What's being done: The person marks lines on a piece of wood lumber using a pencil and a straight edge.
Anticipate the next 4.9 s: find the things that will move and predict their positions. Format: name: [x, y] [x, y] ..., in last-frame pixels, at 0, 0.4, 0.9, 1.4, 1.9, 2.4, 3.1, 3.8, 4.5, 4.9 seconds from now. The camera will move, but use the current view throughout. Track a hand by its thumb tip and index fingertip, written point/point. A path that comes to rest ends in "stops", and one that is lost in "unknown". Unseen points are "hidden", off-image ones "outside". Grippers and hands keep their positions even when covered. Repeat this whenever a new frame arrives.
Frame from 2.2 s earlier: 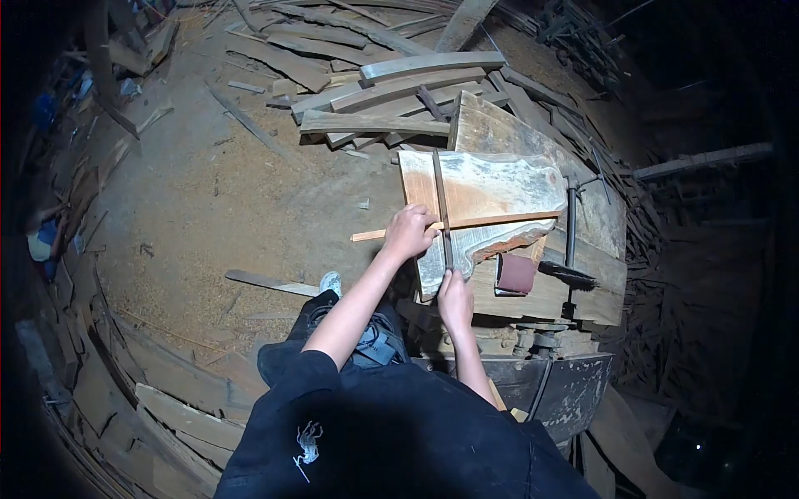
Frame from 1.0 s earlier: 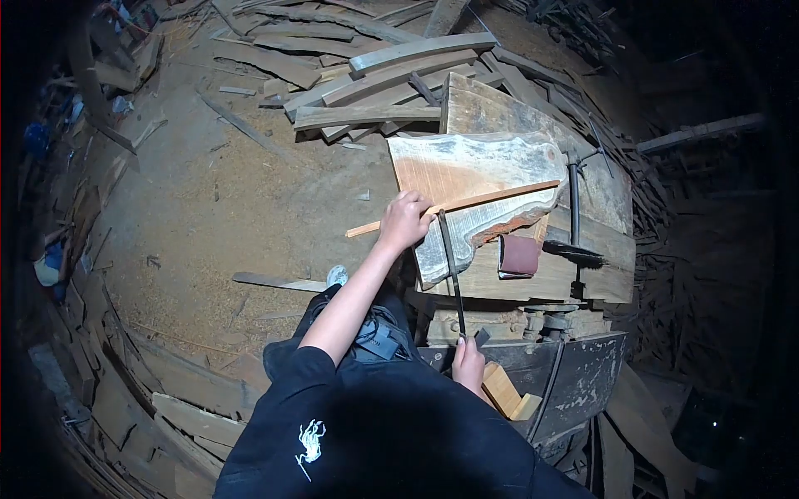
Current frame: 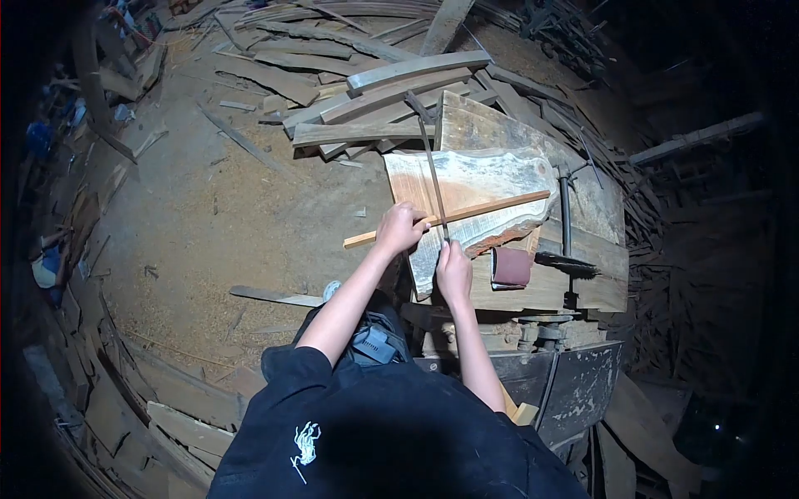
dark hacksaw blade: [436, 183] [423, 183] [422, 183] [420, 184] [424, 189] [422, 192] [433, 219] [463, 225] [429, 199] [437, 231]
right hand: [445, 244]/[447, 252] [442, 238]/[444, 247] [441, 241]/[445, 248] [441, 240]/[444, 248] [440, 244]/[444, 253] [442, 243]/[446, 251] [446, 279]/[448, 285] [456, 308]/[459, 312] [441, 244]/[443, 252] [452, 295]/[453, 302]

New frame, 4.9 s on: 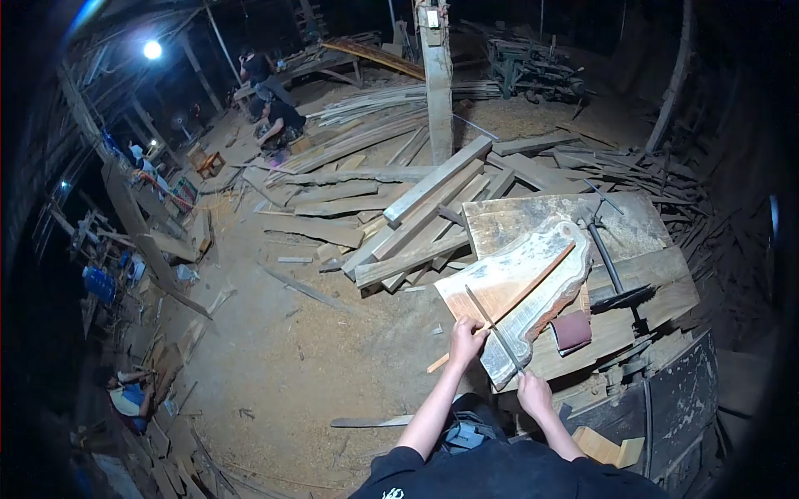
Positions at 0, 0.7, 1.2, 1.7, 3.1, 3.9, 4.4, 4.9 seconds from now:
dark hacksaw blade: [494, 329] [510, 307] [479, 289] [466, 298] [500, 338] [529, 374] [528, 378] [527, 383]
right hand: [522, 375]/[526, 380] [523, 368]/[522, 370] [505, 330]/[510, 334] [499, 331]/[507, 337] [528, 384]/[534, 388] [557, 420]/[562, 427] [551, 429]/[555, 436] [547, 434]/[552, 438]

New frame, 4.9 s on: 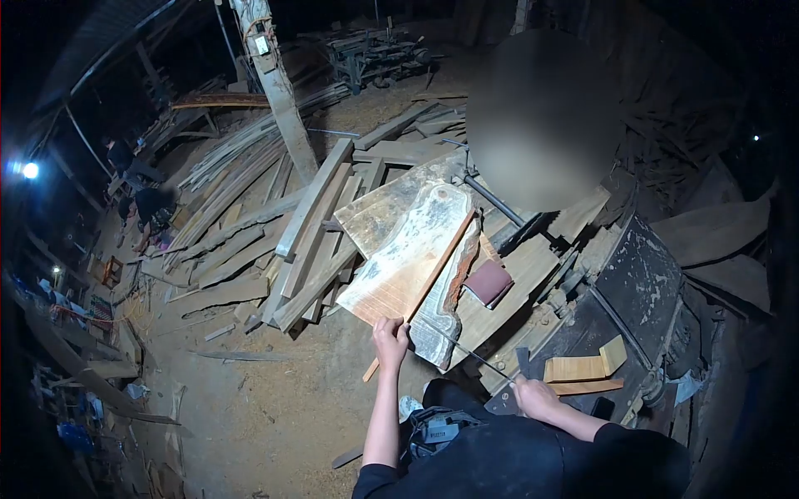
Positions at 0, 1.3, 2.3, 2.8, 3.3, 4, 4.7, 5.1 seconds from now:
dark hacksaw blade: [467, 351] [433, 321] [391, 300] [391, 299] [391, 297] [390, 300] [385, 301] [404, 312]
right hand: [514, 386]/[522, 387] [471, 364]/[478, 368] [420, 328]/[427, 327] [424, 335]/[428, 337] [425, 328]/[432, 331] [425, 328]/[432, 331] [427, 325]/[434, 328] [456, 341]/[462, 342]

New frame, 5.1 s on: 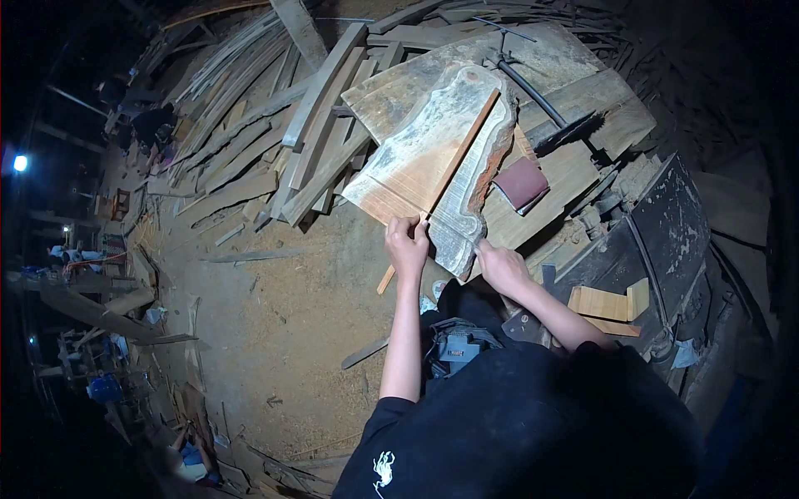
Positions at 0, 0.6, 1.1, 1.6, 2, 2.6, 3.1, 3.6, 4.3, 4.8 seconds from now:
dark hacksaw blade: [421, 210] [488, 257] [393, 180] [386, 184] [387, 186] [388, 189] [423, 210] [486, 253] [394, 183] [393, 185]
right hand: [481, 252]/[487, 253] [539, 307]/[544, 306] [441, 219]/[450, 221] [431, 216]/[441, 220] unknown

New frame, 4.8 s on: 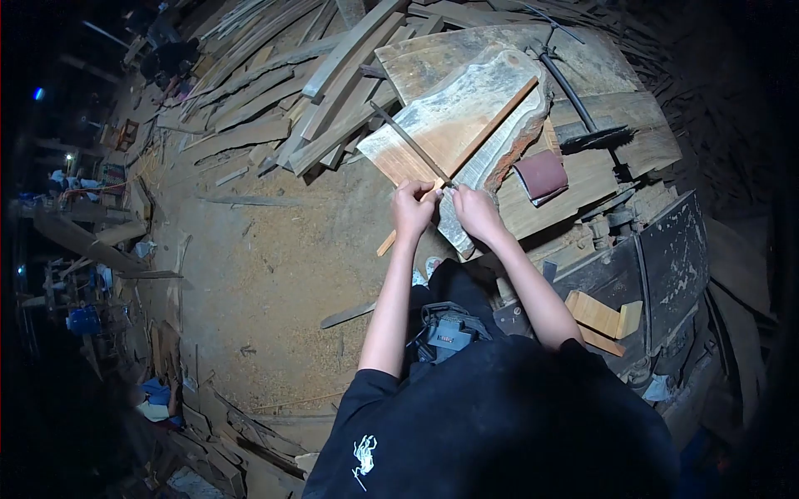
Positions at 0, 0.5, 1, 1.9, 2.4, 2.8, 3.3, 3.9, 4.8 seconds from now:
dark hacksaw blade: [413, 146] [411, 146] [410, 152] [440, 177] [475, 219] [491, 245] [498, 204] [436, 160] [431, 166]
left hand: [436, 191]/[428, 186] [435, 191]/[428, 185] [436, 191]/[429, 186] [441, 196]/[435, 192] [440, 195]/[434, 188] [441, 196]/[433, 191] [446, 208]/[443, 197] stops
right hand: [453, 193]/[460, 197] [454, 192]/[461, 198] [460, 196]/[463, 200] [484, 236]/[491, 238] [508, 276]/[512, 276] [522, 307]/[526, 308] [523, 278]/[520, 283] [479, 218]/[484, 225] [478, 219]/[484, 224]

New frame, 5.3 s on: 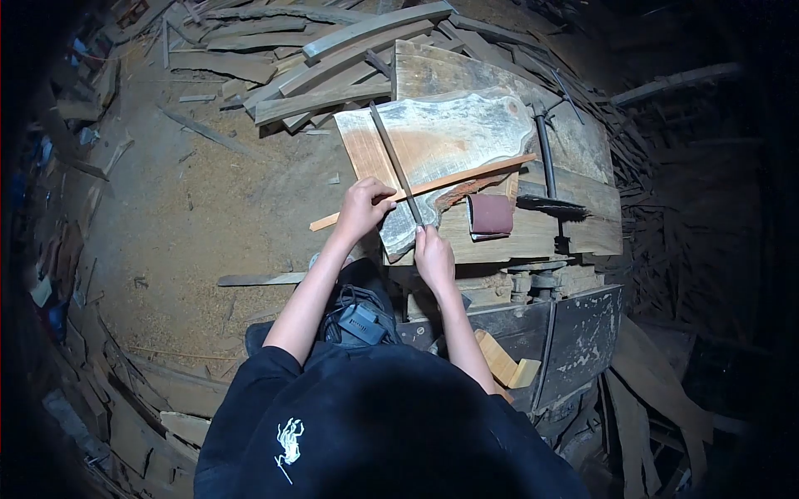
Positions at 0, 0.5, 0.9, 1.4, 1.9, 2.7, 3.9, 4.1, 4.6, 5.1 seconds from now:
dark hacksaw blade: [396, 163] [394, 166] [408, 196] [431, 261] [464, 212] [388, 147] [425, 250] [404, 198] [424, 258] [400, 182]
right hand: [419, 229]/[423, 236] [417, 229]/[422, 237] [424, 267]/[428, 274] [445, 333]/[446, 339] [465, 296]/[460, 298] [407, 204]/[411, 211] [440, 319]/[442, 323] [423, 264]/[426, 271] [436, 327]/[438, 332] [420, 251]/[424, 260]

